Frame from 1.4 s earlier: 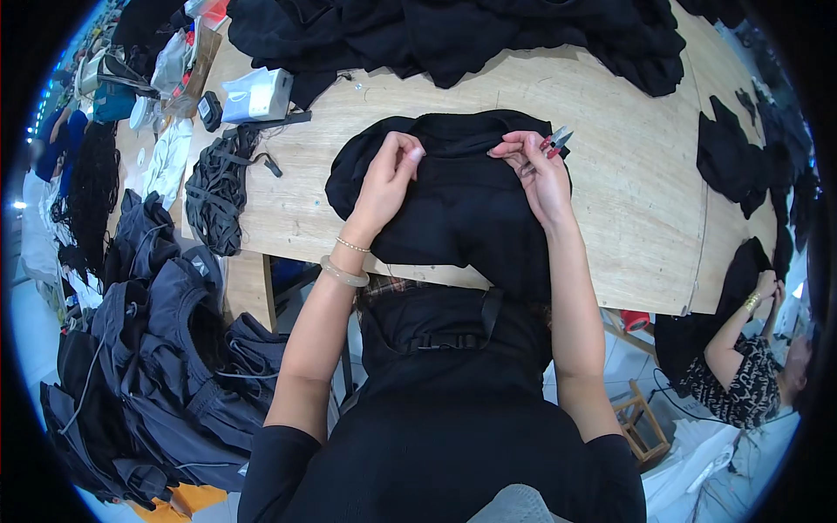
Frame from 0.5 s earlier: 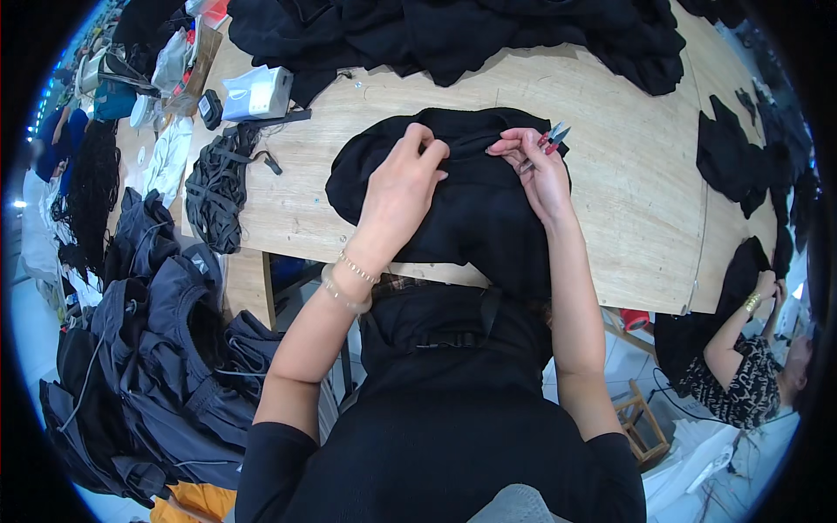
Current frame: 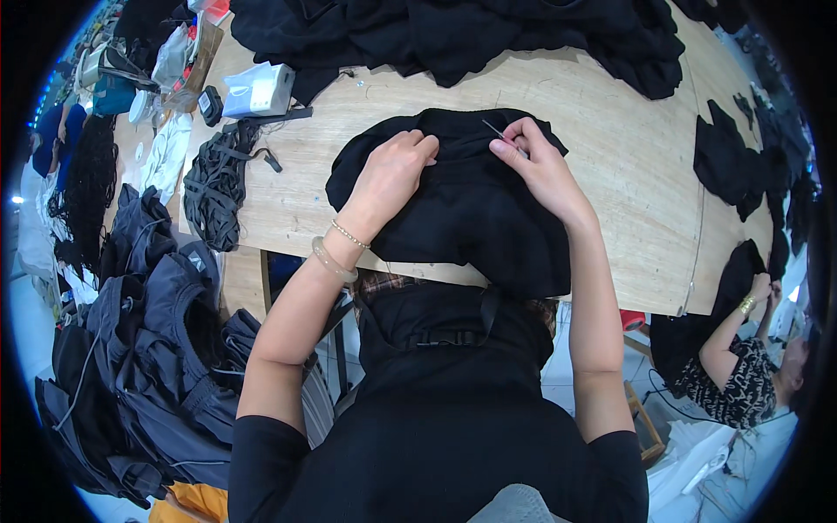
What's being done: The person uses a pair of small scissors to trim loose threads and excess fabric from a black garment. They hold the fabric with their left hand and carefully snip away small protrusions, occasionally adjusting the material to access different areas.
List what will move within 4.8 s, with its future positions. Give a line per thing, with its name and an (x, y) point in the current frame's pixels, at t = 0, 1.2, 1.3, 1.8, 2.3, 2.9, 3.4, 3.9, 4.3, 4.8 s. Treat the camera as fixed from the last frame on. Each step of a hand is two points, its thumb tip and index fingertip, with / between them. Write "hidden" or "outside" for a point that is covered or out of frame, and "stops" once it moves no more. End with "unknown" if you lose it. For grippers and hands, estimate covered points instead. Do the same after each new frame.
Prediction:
small red-handled thread snips: (506, 139) (477, 131) (474, 131) (474, 137) (492, 126) (491, 139) (477, 150) (483, 142) (478, 147) (468, 150)
left hand: (428, 159)/(429, 155) (430, 122)/(432, 121) (430, 122)/(433, 121) (427, 126)/(432, 124) (420, 135)/(423, 135) (437, 157)/(431, 155) (431, 141)/(427, 142) (409, 138)/(399, 153) (449, 179)/(437, 175) (430, 181)/(423, 150)
right hand: (497, 137)/(506, 143) (473, 140)/(484, 127) (470, 140)/(481, 127) (469, 146)/(482, 133) (484, 135)/(495, 127) (481, 148)/(490, 138) (473, 158)/(482, 146) (479, 152)/(488, 138) (471, 158)/(479, 140) (464, 160)/(467, 143)

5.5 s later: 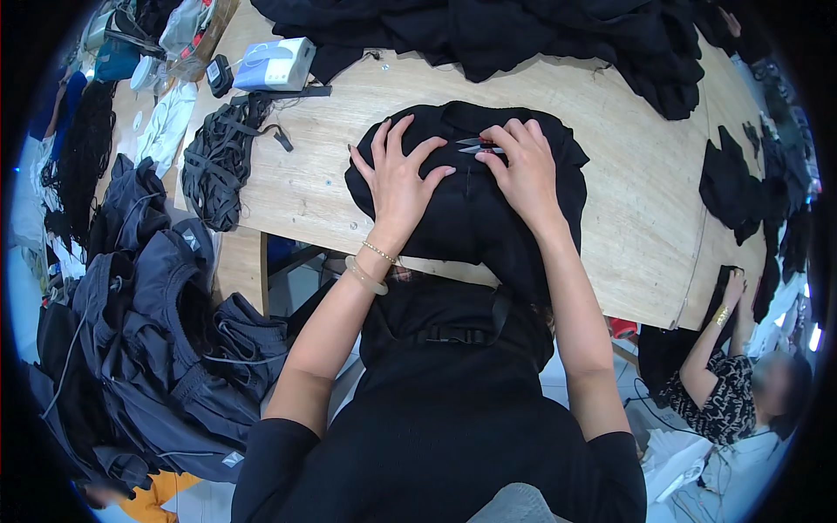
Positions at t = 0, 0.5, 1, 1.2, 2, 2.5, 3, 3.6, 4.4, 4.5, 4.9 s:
small red-handled thread snips: (484, 146) (481, 147) (479, 145) (479, 145) (511, 127) (493, 141) (477, 141) (475, 135) (500, 123) (501, 129) (488, 151)
right hand: (482, 154)/(488, 141) (483, 154)/(486, 139) (475, 156)/(481, 140) (473, 156)/(480, 140) (520, 119)/(500, 119) (486, 139)/(494, 139) (474, 148)/(486, 136) (475, 139)/(484, 128) (494, 128)/(498, 123) (492, 138)/(498, 129) (486, 160)/(494, 147)

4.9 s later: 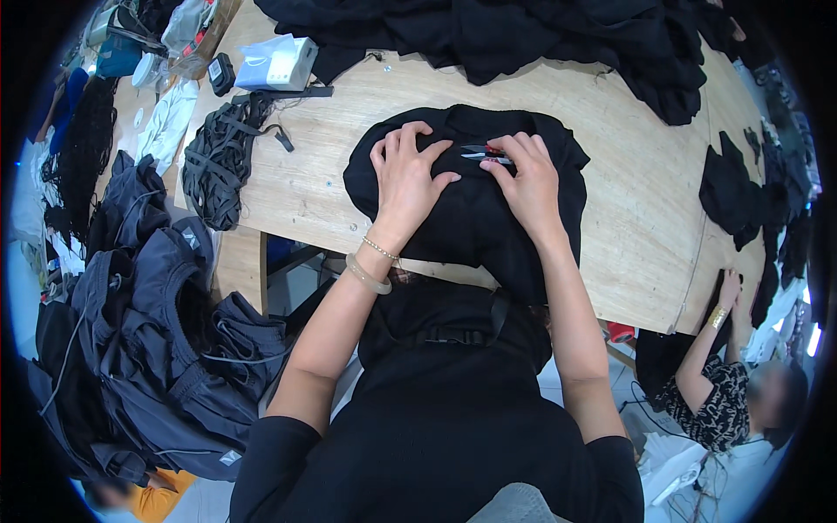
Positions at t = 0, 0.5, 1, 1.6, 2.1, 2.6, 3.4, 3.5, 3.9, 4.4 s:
small red-handled thread snips: (489, 154) (485, 156) (477, 156) (503, 128) (504, 126) (504, 125) (485, 156) (486, 158) (480, 157) (478, 155)
left hand: (451, 179)/(448, 145) (453, 179)/(447, 145) (452, 179)/(446, 144) (463, 166)/(457, 156) (465, 171)/(452, 164) (463, 162)/(448, 159) (445, 155)/(442, 143) (446, 154)/(441, 143) unknown
right hand: (487, 163)/(495, 151) (478, 162)/(488, 149) (472, 163)/(484, 149) (501, 130)/(503, 129) (505, 128)/(505, 127) (507, 128)/(505, 128) (481, 165)/(490, 152) (483, 167)/(491, 155) (479, 166)/(488, 157) (473, 164)/(488, 153)

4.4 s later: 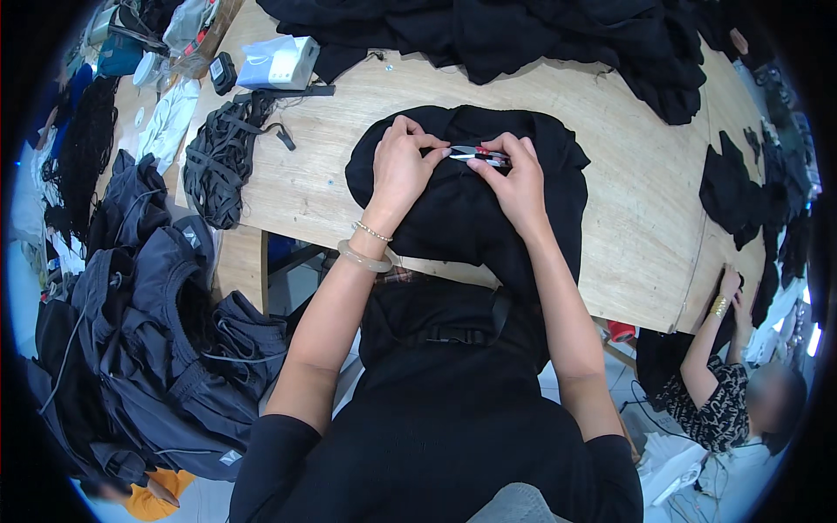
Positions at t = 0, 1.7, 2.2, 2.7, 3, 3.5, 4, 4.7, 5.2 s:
small red-handled thread snips: (479, 154) (502, 127) (502, 126) (512, 126) (511, 137) (489, 147) (481, 144) stops
left hand: (443, 153)/(442, 142) (413, 127)/(402, 124) (444, 156)/(439, 152) (453, 159)/(446, 156) (449, 156)/(443, 153) (448, 135)/(443, 137) stops
right hand: (474, 163)/(489, 152) (508, 129)/(504, 134) (506, 130)/(504, 134) (511, 131)/(514, 133) (501, 140)/(511, 137) (481, 154)/(497, 144) (474, 151)/(489, 140) stops

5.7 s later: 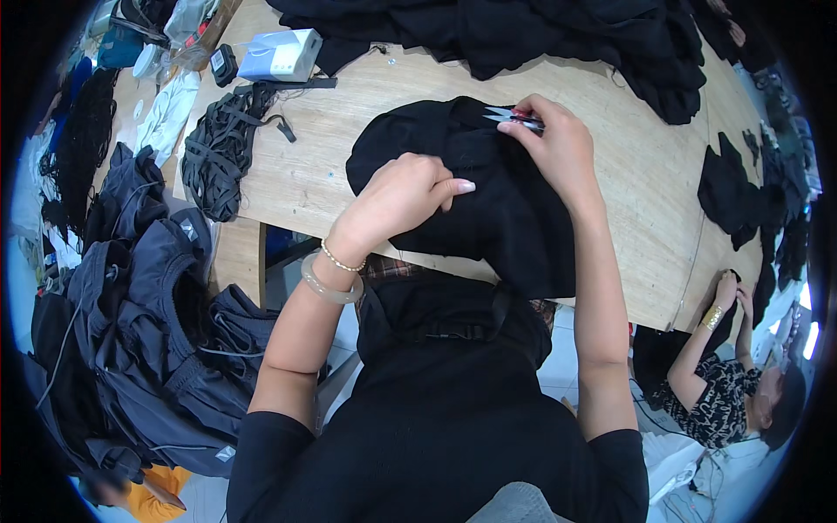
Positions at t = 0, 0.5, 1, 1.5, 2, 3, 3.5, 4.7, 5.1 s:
black garment: (473, 196) (472, 188) (483, 200) (491, 203) (494, 203) (494, 205) (493, 205) (475, 197) (476, 195)
small red-handled thread snips: (514, 118) (502, 130) (527, 160) (524, 165) (562, 163) (551, 161) (564, 161) (550, 123) (506, 136)
left hand: (453, 180)/(443, 179) (458, 167)/(462, 126) (488, 185)/(473, 104) (490, 193)/(485, 116) (486, 189)/(484, 115) (484, 192)/(488, 119) (486, 186)/(486, 117) (442, 175)/(460, 131) (461, 186)/(469, 139)
right hand: (503, 126)/(521, 116) (492, 133)/(499, 131) (497, 149)/(496, 141) (523, 146)/(520, 139) (545, 174)/(565, 160) (536, 177)/(561, 152) (539, 144)/(542, 139) (544, 137)/(535, 135) (513, 131)/(495, 136)

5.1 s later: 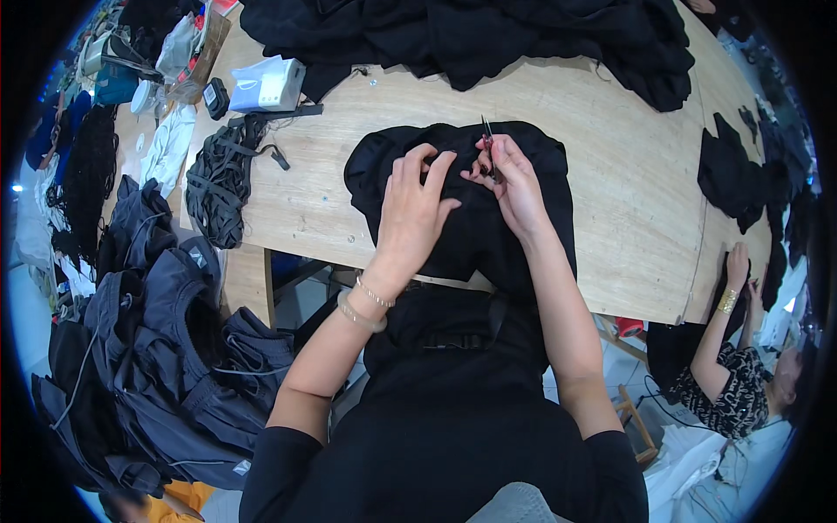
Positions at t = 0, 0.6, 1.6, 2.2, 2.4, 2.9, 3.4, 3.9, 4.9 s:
small red-handled thread snips: (490, 145) (487, 136) (479, 149) (478, 153) (475, 153) (469, 154) (489, 149) (499, 153) (472, 154)
left hand: (450, 200)/(451, 153) (429, 150)/(426, 149) (438, 147)/(431, 145) (437, 144)/(429, 145) (438, 143)/(430, 144) (437, 144)/(433, 143) (397, 126)/(399, 135) (442, 164)/(431, 152) (423, 145)/(416, 147)
right hand: (497, 140)/(480, 147) (489, 139)/(484, 145) (470, 157)/(486, 148) (470, 160)/(488, 154) (468, 159)/(485, 152) (464, 160)/(481, 154) (482, 154)/(496, 150) (499, 157)/(502, 157) (467, 160)/(478, 149)

